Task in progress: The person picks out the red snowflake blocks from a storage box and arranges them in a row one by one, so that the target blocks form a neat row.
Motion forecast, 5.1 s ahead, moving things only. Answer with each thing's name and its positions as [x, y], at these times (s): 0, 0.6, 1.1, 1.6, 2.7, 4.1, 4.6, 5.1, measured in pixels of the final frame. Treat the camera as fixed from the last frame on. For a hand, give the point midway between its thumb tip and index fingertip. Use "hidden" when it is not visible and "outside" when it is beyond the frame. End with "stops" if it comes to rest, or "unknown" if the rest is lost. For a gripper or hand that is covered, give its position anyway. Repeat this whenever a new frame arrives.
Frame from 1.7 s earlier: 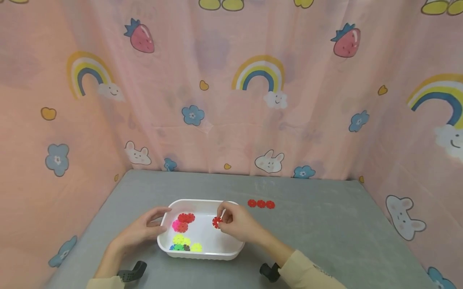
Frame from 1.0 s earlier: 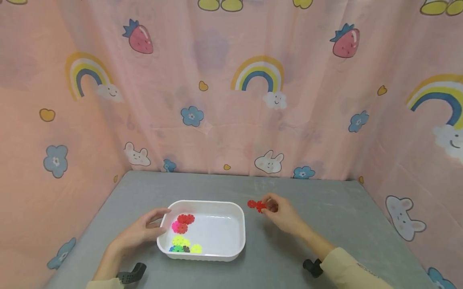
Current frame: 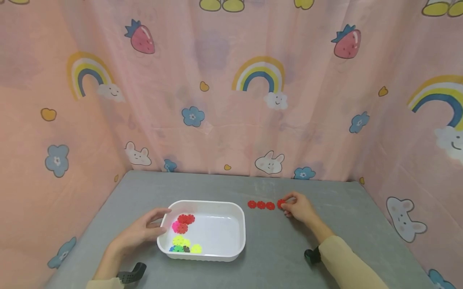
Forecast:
red snowflake block: [182, 228] [182, 228] [182, 228] [182, 228] [182, 228] [183, 229] [188, 231] [195, 231]
right hand: [288, 202] [288, 196] [278, 187] [251, 193] [209, 208] [190, 232] [194, 233] [202, 230]

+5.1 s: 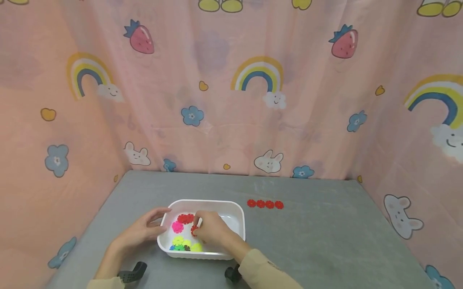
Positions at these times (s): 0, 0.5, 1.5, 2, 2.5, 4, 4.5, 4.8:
red snowflake block: [195, 230] [207, 221] [254, 210] [273, 207] [284, 203] hidden [288, 205] [288, 205]
right hand: [202, 229] [214, 220] [262, 210] [279, 205] [290, 201] [278, 186] [251, 189] [236, 192]

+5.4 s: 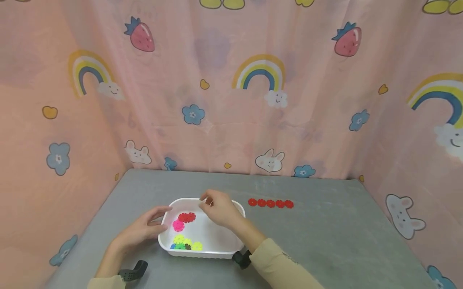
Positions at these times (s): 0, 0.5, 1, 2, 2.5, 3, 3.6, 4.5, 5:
red snowflake block: [191, 217] [191, 217] [190, 217] [195, 230] [200, 229] [212, 219] [245, 208] [290, 203] [299, 204]
right hand: [207, 202] [195, 215] [194, 218] [202, 228] [210, 226] [223, 216] [254, 206] [297, 201] [307, 203]

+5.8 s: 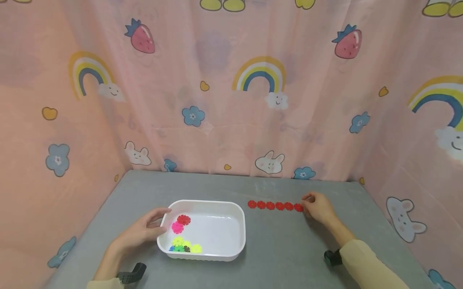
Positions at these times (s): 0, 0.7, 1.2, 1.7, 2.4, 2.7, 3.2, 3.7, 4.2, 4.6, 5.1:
red snowflake block: [182, 219] [182, 219] [182, 219] [182, 219] [182, 219] [182, 219] [182, 219] [183, 218] [182, 224] [180, 228] [179, 229]
right hand: [307, 200] [287, 189] [261, 191] [236, 196] [210, 205] [202, 209] [191, 217] [188, 218] [188, 226] [190, 229] [190, 231]

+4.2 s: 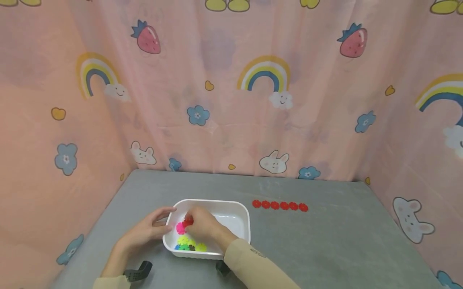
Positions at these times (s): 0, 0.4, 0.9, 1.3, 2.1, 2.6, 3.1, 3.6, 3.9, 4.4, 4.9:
red snowflake block: [187, 223] [185, 227] [184, 228] [186, 227] [187, 226] [194, 226] [206, 224] [232, 217] [248, 213] [276, 209] [296, 200]
right hand: [193, 225] [195, 228] [195, 230] [195, 231] [197, 225] [204, 224] [216, 220] [241, 213] [257, 210] [284, 206] [304, 197]

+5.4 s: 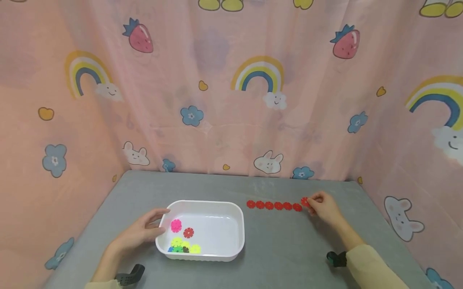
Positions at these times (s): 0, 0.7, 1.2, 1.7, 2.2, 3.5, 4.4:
right hand: [314, 199] [316, 203] [308, 191] [283, 188] [254, 195] [199, 222] [197, 233]

